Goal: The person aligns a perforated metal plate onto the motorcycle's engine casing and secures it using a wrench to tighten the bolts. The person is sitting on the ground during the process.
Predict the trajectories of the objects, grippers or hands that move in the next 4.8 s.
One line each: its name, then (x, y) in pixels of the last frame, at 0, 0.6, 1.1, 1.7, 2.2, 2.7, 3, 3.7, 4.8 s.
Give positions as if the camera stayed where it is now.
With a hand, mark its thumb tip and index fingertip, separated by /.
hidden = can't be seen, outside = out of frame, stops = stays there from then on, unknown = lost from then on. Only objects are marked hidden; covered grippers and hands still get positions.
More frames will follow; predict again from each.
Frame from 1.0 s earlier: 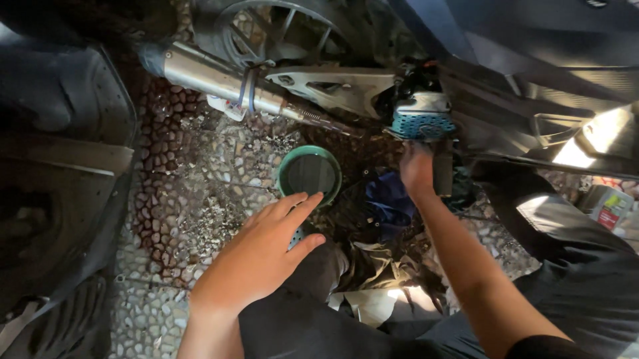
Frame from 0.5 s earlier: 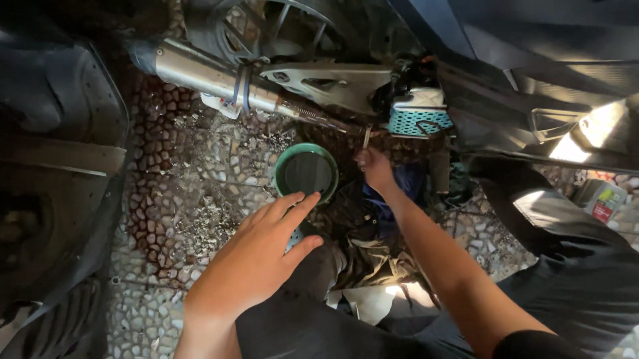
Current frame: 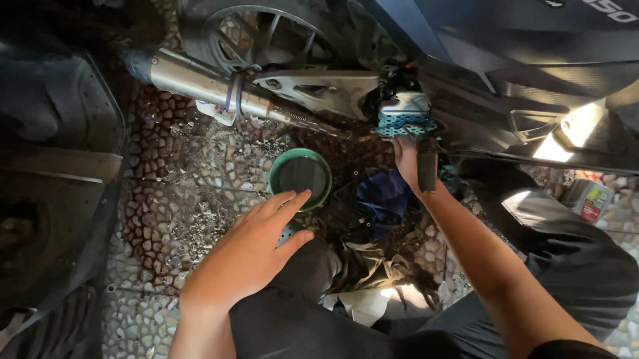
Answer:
small metal wrench: (377, 138) (374, 137) (353, 149) (373, 137) (372, 133) (358, 141) (361, 142) (369, 135) (375, 149)
left hand: (310, 236)/(306, 191) (311, 233)/(307, 189) (323, 234)/(319, 191) (315, 235)/(311, 192) (311, 236)/(307, 192) (311, 229)/(307, 185) (311, 228)/(307, 186) (309, 232)/(305, 189) (307, 228)/(301, 185)
right hand: (395, 140)/(399, 137) (399, 137)/(406, 140) (342, 161)/(342, 166) (392, 140)/(396, 136) (391, 128)/(402, 121) (352, 144)/(351, 154) (360, 156)/(356, 153) (388, 131)/(396, 132) (384, 156)/(385, 151)

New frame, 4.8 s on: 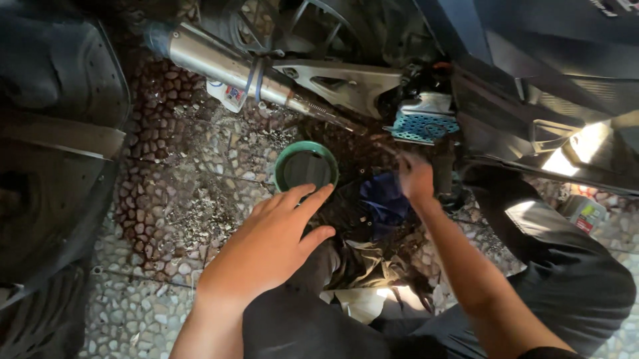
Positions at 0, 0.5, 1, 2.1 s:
small metal wrench: (389, 150) (388, 136) (376, 140) (392, 138)
right hand: (398, 158)/(399, 153) (412, 135)/(422, 131) (376, 143)/(375, 150) (414, 141)/(426, 139)

